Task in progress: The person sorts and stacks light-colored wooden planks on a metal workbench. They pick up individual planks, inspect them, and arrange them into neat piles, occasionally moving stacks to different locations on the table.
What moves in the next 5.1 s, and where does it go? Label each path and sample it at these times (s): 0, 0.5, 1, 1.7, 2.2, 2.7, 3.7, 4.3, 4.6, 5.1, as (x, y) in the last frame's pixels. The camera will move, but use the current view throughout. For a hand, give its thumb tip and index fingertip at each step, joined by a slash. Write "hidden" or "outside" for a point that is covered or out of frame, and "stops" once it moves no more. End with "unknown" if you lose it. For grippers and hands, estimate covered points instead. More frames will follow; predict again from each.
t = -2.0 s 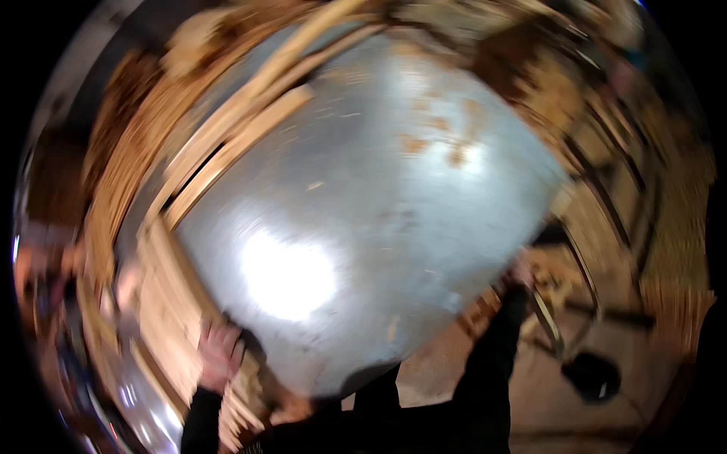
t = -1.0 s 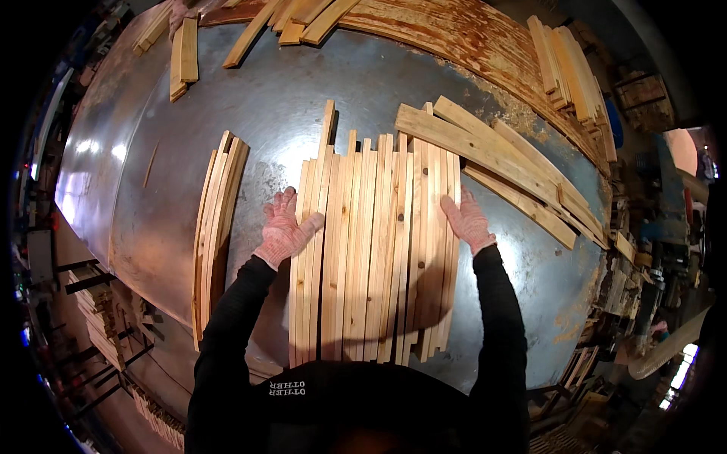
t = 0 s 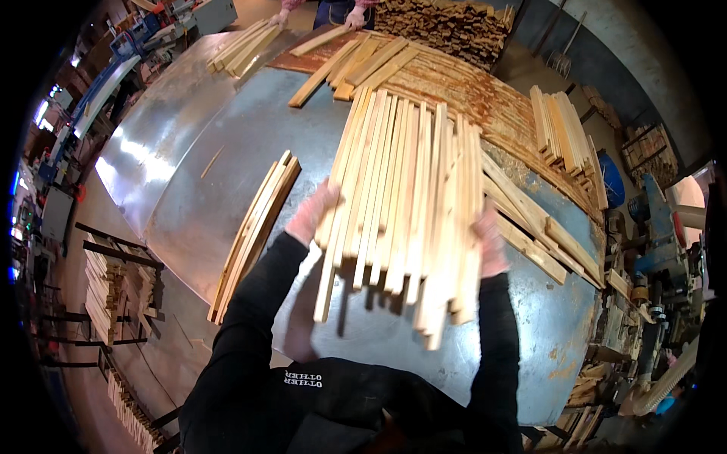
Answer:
large bundle of wooden planks: (403, 204) (369, 256) (364, 261) (371, 259) (260, 209) stops
small bundle of wooden planks: (252, 233) (252, 233) (266, 224) (263, 247) (323, 197) (292, 229) stops
knotty pale plank: hidden hidden hidden hidden hidden (546, 209) (515, 194) (509, 310) (495, 311) (514, 307)
yellowish wooden plank: hidden hidden hidden hidden hidden (541, 202) (520, 206) (530, 217) (527, 222) (560, 269)
pair of reddish and pale planks: hidden hidden hidden hidden hidden (591, 292) (566, 319) (582, 301) stops
left hand: (338, 187)/(344, 176) (317, 293)/(304, 265) (265, 270)/(241, 247) (286, 290)/(239, 269) (299, 244)/(260, 213) (456, 304)/(445, 284) (524, 234)/(504, 217) (496, 348)/(516, 334) (500, 354)/(476, 347) (526, 315)/(526, 323)
right hand: (486, 219)/(476, 189) (423, 298)/(442, 282) (418, 296)/(437, 280) (411, 304)/(431, 272) (346, 245)/(358, 208) (556, 257)/(569, 242) (565, 351)/(580, 317) (548, 275)/(561, 245) (533, 253)/(523, 248) (552, 296)/(571, 270)

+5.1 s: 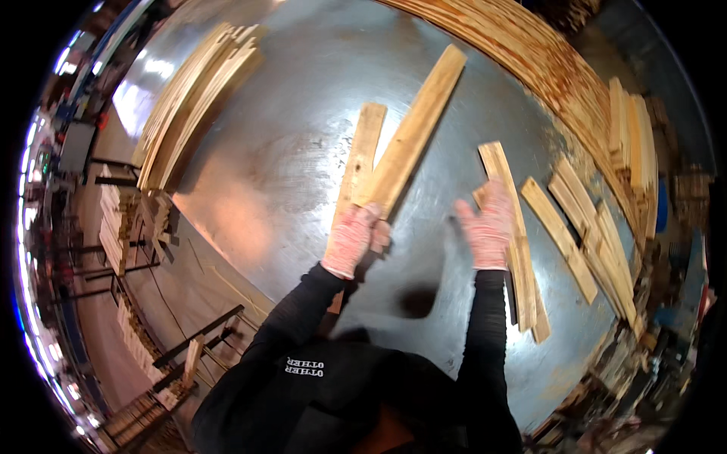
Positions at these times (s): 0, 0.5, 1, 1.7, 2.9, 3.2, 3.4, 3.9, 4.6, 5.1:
knotty pale plank: (354, 187) (351, 199) (404, 203) (400, 201) (352, 204) (437, 190) (437, 190) (437, 190) (437, 190) (336, 218)
yellowish wooden plank: (411, 136) (399, 206) (427, 224) (418, 206) (363, 211) hidden hidden hidden (350, 240) (335, 218)
pair of reddish and pale planks: (515, 236) (498, 269) (466, 237) (434, 205) (378, 221) hidden hidden hidden (363, 248) (353, 228)
wide knotted plank: (562, 238) (562, 238) (562, 238) (562, 238) (550, 241) (534, 240) (532, 246) (494, 316) (468, 326) (468, 326)
pair of pale planks: hidden hidden hidden (631, 254) (631, 254) (631, 254) (615, 236) (568, 259) (478, 263) (377, 244)
loose bunch of wooden planks: (596, 233) (596, 233) (596, 233) (596, 233) (596, 233) (596, 233) (579, 244) (549, 322) (529, 330) (529, 330)
left hand: (376, 204)/(380, 218) (345, 313)/(334, 278) (382, 272)/(352, 241) (384, 254)/(377, 230) (348, 251)/(330, 213) (621, 207)/(632, 186) (603, 227)/(605, 206) (521, 307)/(513, 273) (421, 335)/(427, 314) (318, 272)/(294, 259)
right hand: (459, 207)/(495, 178) (516, 262)/(486, 256) (453, 243)/(457, 231) (419, 203)/(427, 201) (607, 301)/(607, 313) (603, 288)/(612, 294) (609, 291)/(609, 296) (581, 307)/(577, 298) (442, 301)/(476, 281) (362, 302)/(399, 274)

